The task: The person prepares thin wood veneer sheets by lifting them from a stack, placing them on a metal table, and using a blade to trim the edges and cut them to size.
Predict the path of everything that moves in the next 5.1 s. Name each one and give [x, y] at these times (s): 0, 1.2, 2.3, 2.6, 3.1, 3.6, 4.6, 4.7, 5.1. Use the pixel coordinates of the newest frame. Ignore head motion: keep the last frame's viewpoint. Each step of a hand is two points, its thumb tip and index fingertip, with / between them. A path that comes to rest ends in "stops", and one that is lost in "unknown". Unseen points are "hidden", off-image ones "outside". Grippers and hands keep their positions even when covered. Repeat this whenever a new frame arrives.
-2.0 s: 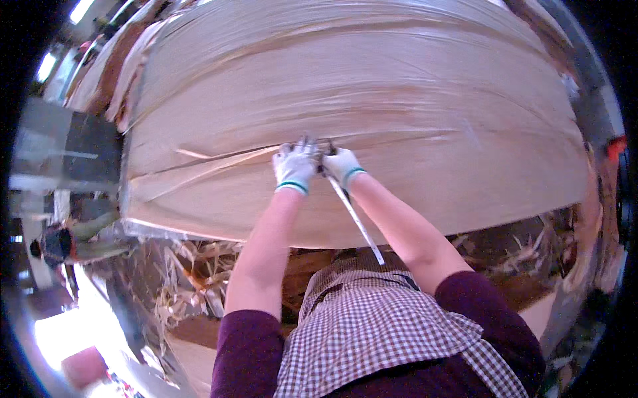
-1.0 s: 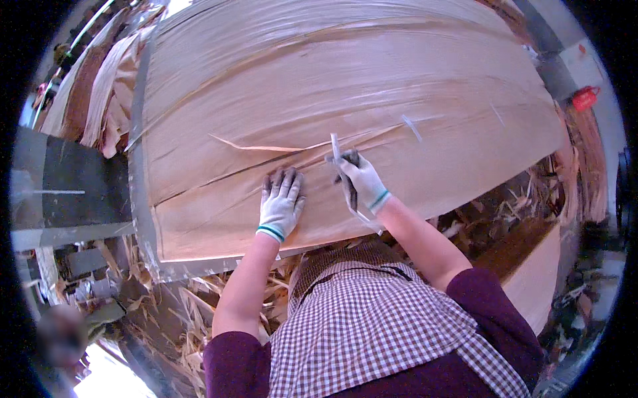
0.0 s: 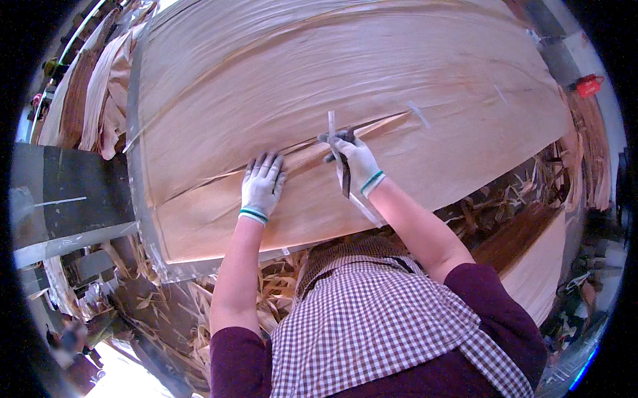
dark metal trimming blade: [345, 167] [328, 162] [253, 166] [197, 202] [199, 205] [257, 168] [372, 169] [371, 156] [474, 158]
long white tape strip: [341, 174] [329, 174] [254, 182] [178, 202] [194, 214] [241, 171] [355, 153] [360, 150] [465, 138]
left hand: [283, 174]/[280, 156] [284, 167]/[284, 147] [227, 201]/[217, 180] [196, 218]/[180, 204] [178, 210]/[163, 194] [181, 197]/[177, 185] [349, 144]/[345, 126] [350, 147]/[344, 129] [382, 142]/[380, 118]
right hand: [333, 137]/[329, 137] [325, 169]/[327, 168] [238, 176]/[249, 177] [173, 199]/[179, 203] [169, 201]/[185, 203] [247, 177]/[253, 180] [356, 156]/[356, 161] [366, 154]/[369, 158] [468, 142]/[466, 147]

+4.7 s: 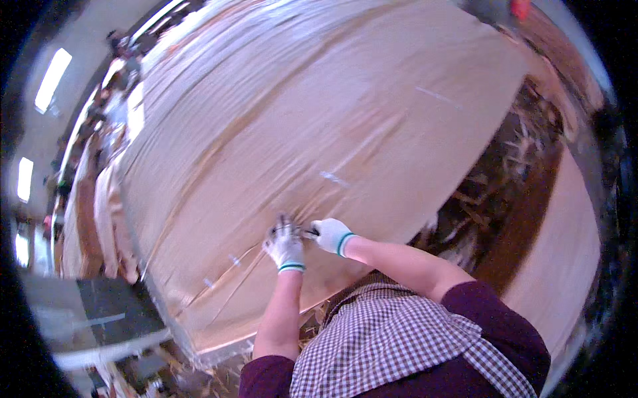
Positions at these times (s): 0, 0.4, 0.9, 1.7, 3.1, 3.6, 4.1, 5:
dark metal trimming blade: [314, 233] [417, 181] [392, 157] [495, 77] [356, 18] [392, 21] [447, 32] [455, 49]
long white tape strip: [304, 231] [399, 167] hidden hidden hidden hidden hidden hidden
large pale veneer sheet: [289, 144] [289, 144] [289, 144] [289, 144] [326, 119] [321, 122] [325, 121] [358, 100]
long thin bamboo stick: [244, 117] [244, 117] [244, 117] [244, 117] [313, 52] [332, 62] [347, 59] [390, 54]
left hand: [296, 231]/[285, 218] [319, 216]/[308, 196] [377, 171]/[360, 152] [371, 104]/[351, 98] [383, 110]/[362, 106] [382, 106]/[364, 102] [387, 94]/[369, 92] [432, 120]/[412, 106]
right hand: [307, 234]/[315, 234] [402, 169]/[404, 175] [377, 153]/[376, 156] [499, 72]/[491, 80] [360, 18]/[355, 15] [394, 22]/[389, 16] [446, 34]/[443, 30] [455, 52]/[450, 45]

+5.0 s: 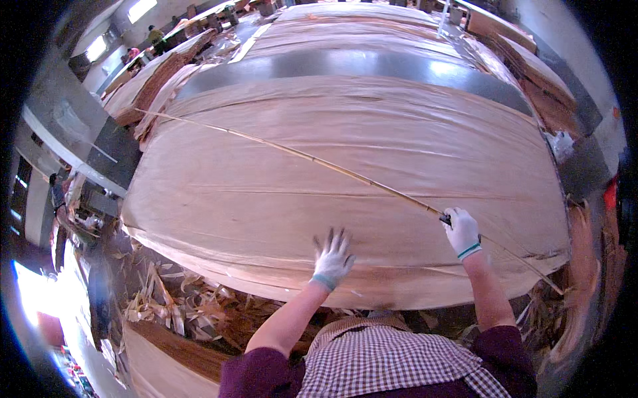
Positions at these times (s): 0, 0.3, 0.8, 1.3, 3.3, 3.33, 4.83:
dark metal trimming blade: [449, 221] [442, 203] [454, 224] [447, 221] [456, 131] [457, 134] [307, 167]
white tape strip: hidden hidden hidden hidden [442, 104] [443, 115] [291, 155]
large pale veneer sheet: [349, 189] [350, 187] [341, 200] [407, 194] [343, 233] stops
long thin bamboo stick: [364, 179] [358, 179] [346, 202] [383, 205] [286, 186] stops
left hand: [353, 256]/[348, 233] [373, 232]/[362, 213] [383, 286]/[376, 261] [383, 271]/[372, 249] [430, 51]/[434, 58] [422, 48]/[427, 54] [254, 168]/[249, 155]
right hand: [446, 223]/[448, 214] [441, 205]/[441, 196] [453, 227]/[454, 219] [438, 221]/[437, 211] [442, 125]/[430, 116] [445, 130]/[432, 120] [289, 155]/[290, 161]

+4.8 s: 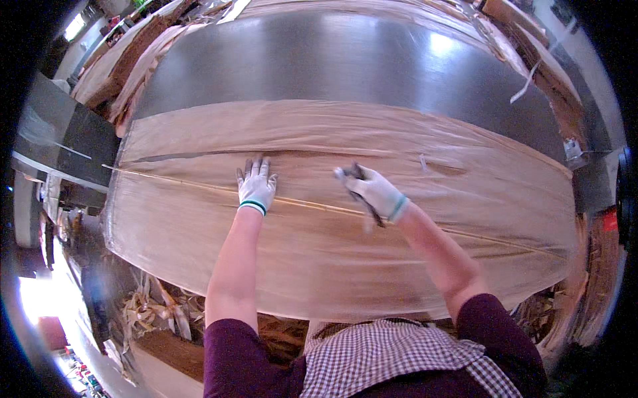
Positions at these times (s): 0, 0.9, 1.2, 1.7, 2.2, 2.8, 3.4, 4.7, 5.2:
dark metal trimming blade: [367, 197] [336, 158] [337, 179] [362, 147] [418, 263] [436, 344] [418, 372] [510, 352] [541, 335]
white tape strip: [344, 177] [317, 145] [322, 167] hidden hidden hidden hidden hidden hidden
left hand: [275, 176]/[266, 157] [270, 156]/[264, 140] [317, 159]/[317, 147] [344, 169]/[348, 143] [330, 275]/[338, 263] [369, 354]/[370, 348] [373, 344]/[376, 334] [521, 312]/[519, 310] [522, 295]/[517, 292]
right hand: [342, 178]/[341, 184] [322, 153]/[324, 159] [322, 162]/[323, 172] [351, 148]/[364, 152] [403, 257]/[401, 262] [430, 352]/[429, 352] [418, 370]/[413, 372] [512, 349]/[506, 351] [543, 334]/[540, 335]

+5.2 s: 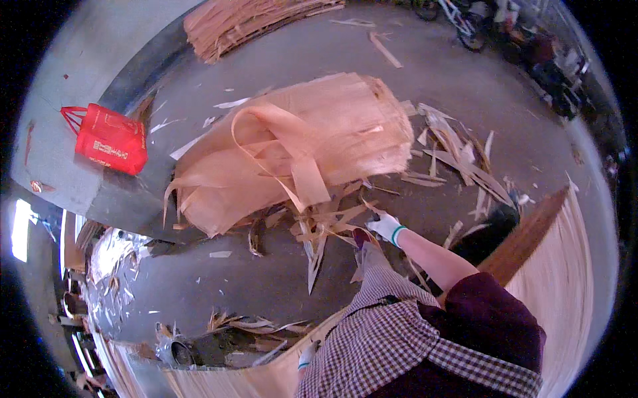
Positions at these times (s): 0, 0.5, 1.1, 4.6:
dark metal trimming blade: [369, 228] [333, 144] [300, 142] hidden
narrow orange veneer piece: [297, 149] [297, 149] [287, 134] hidden
left hand: [321, 342]/[322, 340] [303, 264]/[300, 260] [283, 155]/[279, 161] [431, 382]/[429, 379]
right hand: [366, 224]/[370, 227] [325, 149]/[332, 149] [298, 144]/[297, 143] unknown

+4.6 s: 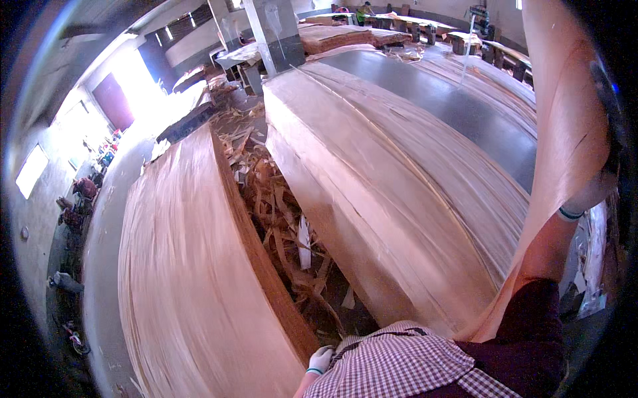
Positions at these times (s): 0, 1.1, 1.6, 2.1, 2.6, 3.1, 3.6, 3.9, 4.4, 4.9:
dark metal trimming blade: [608, 119] hidden hidden hidden [352, 120] [335, 84] [329, 91] [329, 92] [327, 92] [363, 82]
long thin bamboo stick: [414, 164] [414, 164] [414, 164] [414, 164] [414, 164] [414, 164] [321, 81] [323, 82] [323, 82] [351, 71]
narrow orange veneer piece: [568, 139] hidden [274, 52] [281, 36] [328, 92] [310, 96] [312, 105] [312, 105] [308, 105] [301, 108]
left hand: [329, 348]/[331, 346] [261, 176]/[264, 176] [289, 100]/[295, 95] [259, 42]/[261, 40] [291, 83]/[296, 82] [291, 97]/[297, 94] [293, 91]/[299, 89] [301, 89]/[308, 82] [300, 90]/[304, 89] [298, 94]/[304, 93]

